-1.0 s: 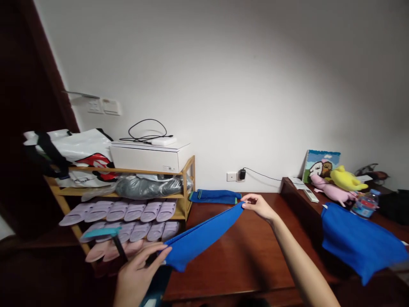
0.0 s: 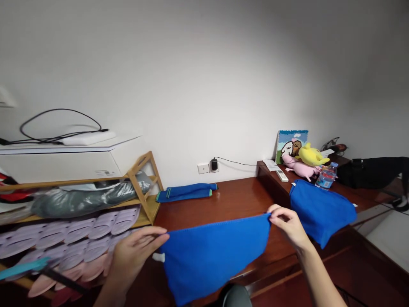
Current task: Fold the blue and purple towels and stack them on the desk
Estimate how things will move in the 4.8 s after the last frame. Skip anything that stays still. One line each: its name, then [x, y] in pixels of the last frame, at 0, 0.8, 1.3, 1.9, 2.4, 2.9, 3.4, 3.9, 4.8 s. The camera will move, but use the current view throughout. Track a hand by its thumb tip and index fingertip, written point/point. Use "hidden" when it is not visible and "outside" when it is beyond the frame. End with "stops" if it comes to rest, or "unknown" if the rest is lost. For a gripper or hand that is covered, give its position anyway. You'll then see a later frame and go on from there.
small blue towel with white tag: [214, 252] [220, 239] [219, 237] [219, 239] [217, 237] [219, 236] [218, 237] [219, 237] [220, 241]
right hand: [269, 218]/[270, 218] [237, 206]/[233, 206] [236, 204]/[233, 202] [225, 208]/[227, 202] [208, 212]/[210, 203] [233, 206]/[235, 200] [214, 219]/[214, 210] [227, 217]/[228, 208] [226, 235]/[226, 224]

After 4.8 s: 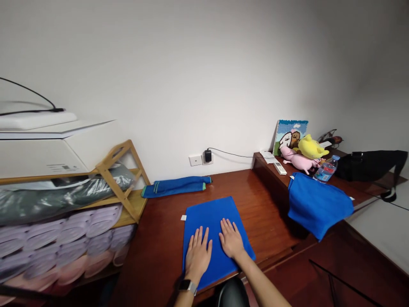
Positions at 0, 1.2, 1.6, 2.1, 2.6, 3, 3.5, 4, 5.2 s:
left hand: [209, 239]/[207, 226] [211, 243]/[208, 230] [193, 253]/[187, 239] [205, 256]/[200, 240] [206, 231]/[204, 219] [197, 214]/[189, 207] [200, 216]/[198, 206] [191, 217]/[187, 208] [198, 241]/[197, 228]
right hand: [221, 231]/[221, 219] [219, 238]/[219, 225] [239, 234]/[241, 222] [230, 241]/[231, 227] [220, 222]/[221, 211] [222, 206]/[225, 198] [219, 208]/[220, 199] [225, 205]/[227, 197] [225, 228]/[225, 217]

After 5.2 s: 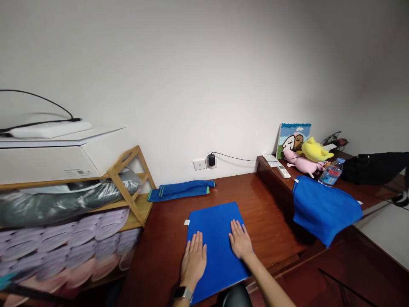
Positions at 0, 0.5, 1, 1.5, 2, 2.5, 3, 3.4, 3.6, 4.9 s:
left hand: [203, 246]/[201, 232] [215, 266]/[214, 249] [201, 261]/[199, 244] [206, 222]/[202, 213] [208, 223]/[207, 213] [201, 235]/[200, 222] [188, 256]/[185, 241] [216, 262]/[216, 247] [196, 273]/[194, 255] [199, 221]/[197, 212]
right hand: [229, 233]/[230, 222] [225, 258]/[225, 242] [237, 243]/[238, 229] [220, 216]/[222, 207] [216, 219]/[216, 210] [231, 223]/[232, 213] [244, 232]/[245, 222] [223, 261]/[221, 244] [243, 255]/[244, 239] [211, 214]/[211, 206]

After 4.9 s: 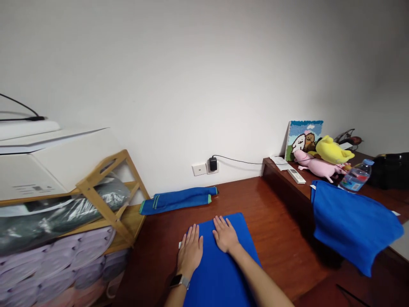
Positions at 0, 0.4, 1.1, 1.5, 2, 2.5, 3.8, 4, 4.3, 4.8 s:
small blue towel with white tag: [219, 263] [222, 262] [222, 260] [218, 257] [233, 261] [339, 263] [330, 217] stops
large blue towel with green trim: [179, 200] [179, 200] [179, 200] [179, 200] [179, 200] [179, 200] [179, 200] [179, 200] [176, 202] [167, 209]
left hand: [201, 236]/[198, 225] [199, 237]/[197, 225] [194, 233]/[190, 223] [191, 227]/[191, 230] [202, 222]/[198, 218] [308, 187]/[294, 183] [152, 273]/[156, 259] stops
right hand: [214, 229]/[214, 218] [232, 222]/[233, 211] [248, 218]/[247, 214] [234, 214]/[236, 214] [271, 221]/[273, 227] outside [209, 224]/[206, 226] [213, 195]/[213, 196] [210, 191]/[211, 193] [207, 204]/[207, 205]

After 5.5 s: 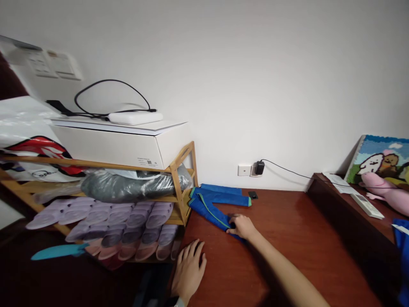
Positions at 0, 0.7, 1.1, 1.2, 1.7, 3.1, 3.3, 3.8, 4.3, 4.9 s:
large blue towel with green trim: [214, 213] [260, 264] hidden hidden hidden [253, 250] [312, 270] [278, 274] [271, 293] [258, 270]
left hand: [201, 254]/[204, 241] [199, 241]/[204, 234] [300, 259]/[305, 225] unknown
right hand: [229, 227]/[229, 225] [247, 167]/[245, 173] unknown

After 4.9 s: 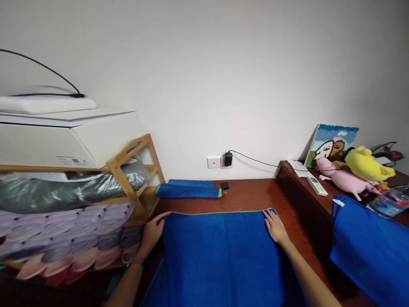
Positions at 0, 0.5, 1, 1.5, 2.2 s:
large blue towel with green trim: [220, 260] [227, 259] [223, 269] [225, 260] [226, 256]
left hand: [166, 217]/[171, 212] [168, 243]/[171, 233] [166, 269]/[170, 252] [188, 224]/[186, 212] [188, 224]/[187, 212]
right hand: [266, 219]/[264, 211] [270, 218]/[268, 210] [263, 229]/[261, 218] [260, 216]/[260, 208] [270, 218]/[270, 208]

